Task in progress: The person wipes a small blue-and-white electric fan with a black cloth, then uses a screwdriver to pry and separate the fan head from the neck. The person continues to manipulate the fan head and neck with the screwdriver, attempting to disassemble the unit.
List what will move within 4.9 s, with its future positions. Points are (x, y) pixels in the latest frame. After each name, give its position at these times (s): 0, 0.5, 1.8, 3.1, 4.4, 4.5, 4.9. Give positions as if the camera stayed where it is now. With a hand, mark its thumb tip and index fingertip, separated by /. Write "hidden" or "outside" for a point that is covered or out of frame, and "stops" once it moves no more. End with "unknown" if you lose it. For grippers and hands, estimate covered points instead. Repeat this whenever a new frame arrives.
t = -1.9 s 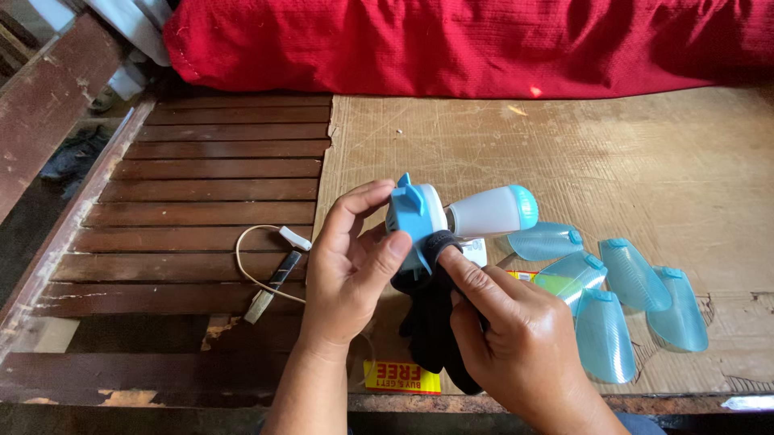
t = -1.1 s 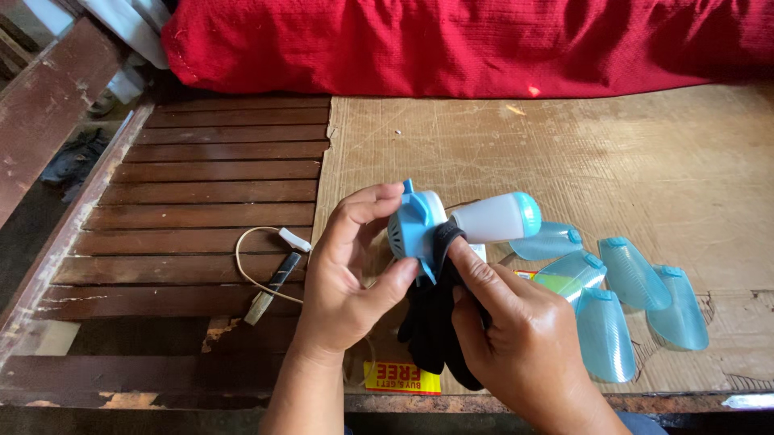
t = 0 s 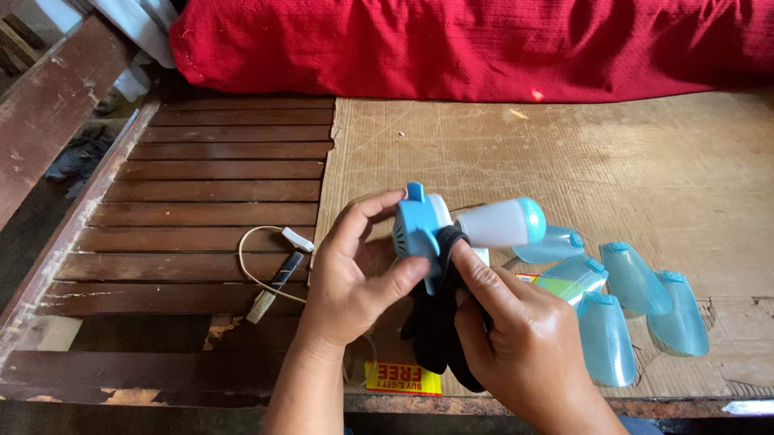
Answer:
black cloth: (435, 320) (434, 317) (463, 304) (447, 320) (445, 324) (443, 323) (435, 320)
left hand: (422, 266)/(402, 198) (423, 270)/(405, 194) (428, 272)/(410, 197) (423, 250)/(397, 194) (413, 252)/(388, 193) (412, 251)/(387, 192) (407, 245)/(388, 195)
right hand: (464, 297)/(456, 244) (463, 297)/(460, 237) (493, 270)/(510, 204) (457, 297)/(469, 234) (470, 293)/(473, 245) (460, 292)/(465, 246) (443, 301)/(447, 247)

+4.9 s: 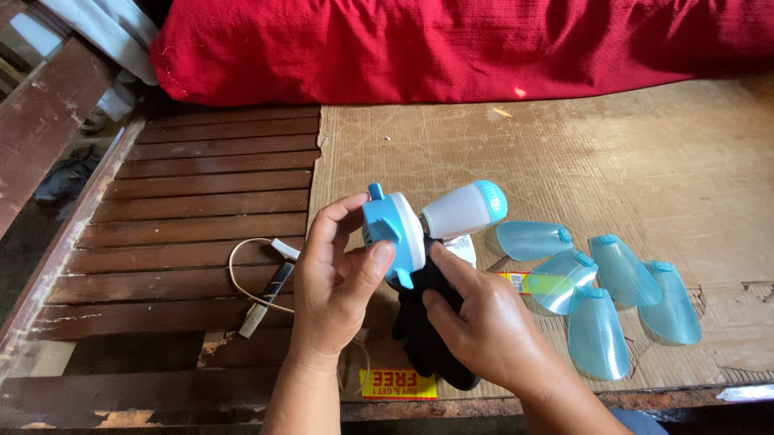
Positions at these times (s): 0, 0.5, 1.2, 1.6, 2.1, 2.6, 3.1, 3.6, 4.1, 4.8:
small blue-and-white electric fan: (431, 224) (420, 223) (421, 229) (430, 233) (432, 244) (459, 239) (473, 223) (471, 224) (456, 228) (411, 215)
black cloth: (421, 319) (419, 319) (423, 330) (426, 335) (469, 304) (468, 292) (475, 283) (480, 287) (532, 280) (513, 312)
left hand: (384, 247)/(366, 199) (360, 231)/(359, 201) (345, 223)/(360, 211) (362, 242)/(363, 203) (415, 283)/(368, 208) (440, 274)/(379, 196) (447, 237)/(390, 179) (441, 226)/(394, 174) (415, 222)/(384, 176) (336, 219)/(344, 191)
right hand: (428, 300)/(430, 246) (421, 309)/(425, 255) (421, 320)/(421, 261) (434, 322)/(429, 264) (485, 271)/(491, 219) (496, 256)/(508, 199) (506, 246)/(520, 197) (512, 246)/(528, 195) (558, 232)/(573, 191) (501, 264)/(509, 239)

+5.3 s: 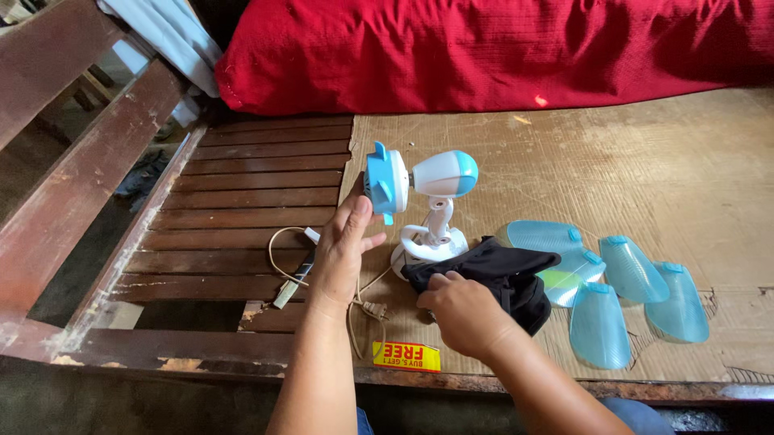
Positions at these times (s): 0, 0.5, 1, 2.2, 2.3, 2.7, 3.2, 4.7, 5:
small blue-and-white electric fan: (421, 196) (427, 192) (424, 190) (427, 187) (427, 187) (427, 187) (427, 187) (382, 220) (387, 226)
black cloth: (498, 275) (485, 272) (473, 219) stops
dark-handled flat-blade tool (screwdriver): (427, 315) (427, 315) (427, 315) (481, 231) (482, 229) (483, 237) (483, 240) (551, 256) (545, 254)
left hand: (360, 201)/(373, 181) (377, 208)/(369, 174) (380, 210)/(367, 177) (438, 282)/(441, 263) (442, 283)/(447, 265) (438, 283)/(439, 281) (421, 283)/(423, 281) (329, 216)/(365, 178) (332, 222)/(371, 172)
right hand: (440, 313)/(424, 307) (484, 280)/(476, 274) (502, 227)/(492, 212) (489, 232)/(494, 216) (492, 229)/(495, 215) (494, 221)/(503, 219) (513, 211)/(513, 211) (595, 280)/(620, 271) (585, 277)/(605, 255)

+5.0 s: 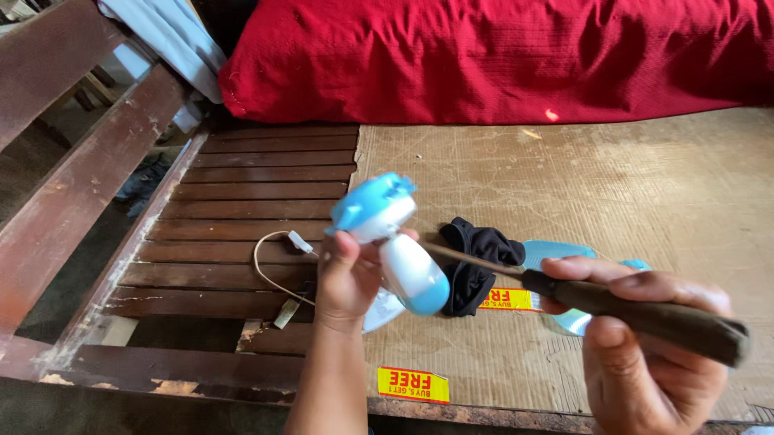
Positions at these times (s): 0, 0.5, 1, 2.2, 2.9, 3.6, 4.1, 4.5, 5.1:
small blue-and-white electric fan: (392, 247) (408, 255) (418, 259) (437, 267) (430, 260) (434, 255) (439, 257) (429, 251) (424, 248)
dark-handled flat-blade tool (screwdriver): (566, 291) (585, 310) (579, 328) (604, 319) (598, 310) (599, 297) (607, 257) (599, 271) (588, 244)
left hand: (335, 244)/(375, 189) (370, 251)/(386, 188) (392, 251)/(401, 191) (417, 263)/(418, 200) (406, 249)/(417, 200) (412, 239)/(408, 202) (420, 241)/(411, 202) (406, 235)/(401, 201) (401, 231)/(399, 199)
right hand: (608, 317)/(628, 293) (624, 332)/(676, 328) (590, 349)/(654, 343) (612, 325)/(685, 329) (613, 338)/(655, 321) (586, 306)/(621, 290) (606, 267)/(652, 243) (593, 286)/(624, 262) (602, 260)/(638, 230)

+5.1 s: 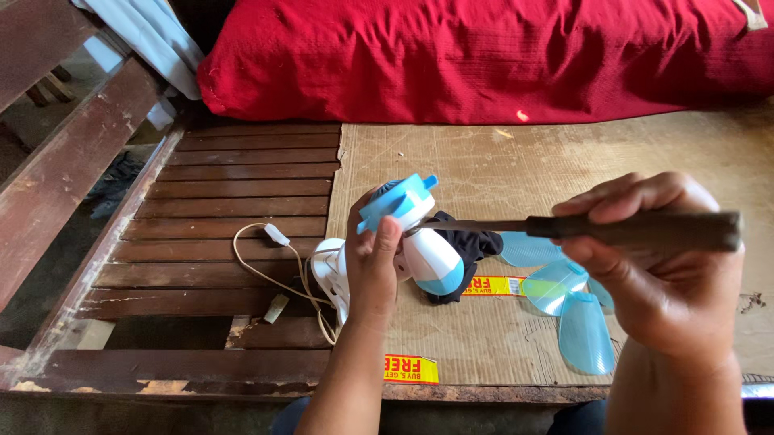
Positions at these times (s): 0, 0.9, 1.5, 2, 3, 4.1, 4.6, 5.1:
small blue-and-white electric fan: (409, 239) (408, 235) (410, 235) (402, 234) (423, 244) stops
dark-handled flat-blade tool (screwdriver): (562, 227) (562, 242) (569, 196) (554, 207) (556, 201) (560, 216) (572, 224) (565, 230)
left hand: (388, 222)/(384, 193) (385, 217)/(379, 189) (391, 219)/(383, 189) (377, 215)/(384, 195) (408, 229)/(391, 196) (403, 228)/(391, 195) (414, 238)/(404, 196) (411, 230)/(398, 198)
right hand: (575, 241)/(606, 213) (581, 270)/(603, 252) (665, 162)/(663, 159) (629, 201)/(635, 184) (617, 205)/(605, 175) (597, 246)/(599, 202) (603, 243)/(605, 229) (578, 257)/(571, 214)

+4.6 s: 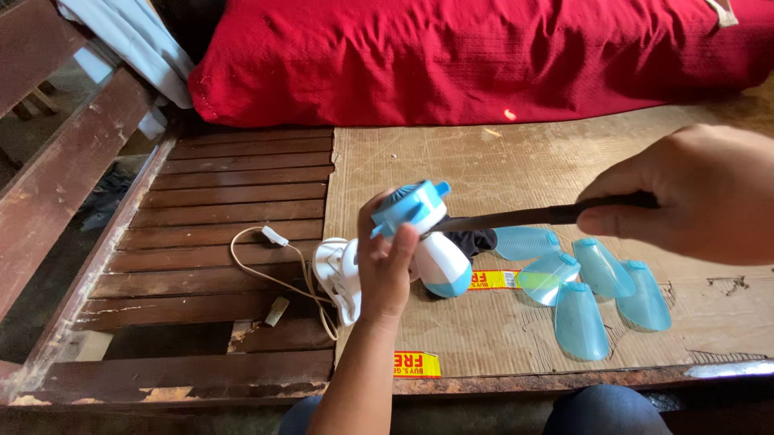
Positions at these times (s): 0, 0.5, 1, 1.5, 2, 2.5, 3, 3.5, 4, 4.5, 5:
left hand: (407, 233)/(395, 194) (404, 225)/(389, 197) (397, 219)/(377, 192) (409, 221)/(391, 193) (417, 224)/(398, 194) (425, 224)/(404, 193) (411, 219)/(393, 191) stops
right hand: (586, 231)/(587, 219) (563, 245)/(555, 204) (573, 214)/(583, 213) (582, 250)/(565, 207) (581, 231)/(575, 203) (590, 228)/(608, 203) (583, 240)/(600, 214) (595, 230)/(561, 188) (596, 233)/(590, 213) (582, 234)/(592, 207) (593, 231)/(591, 204)

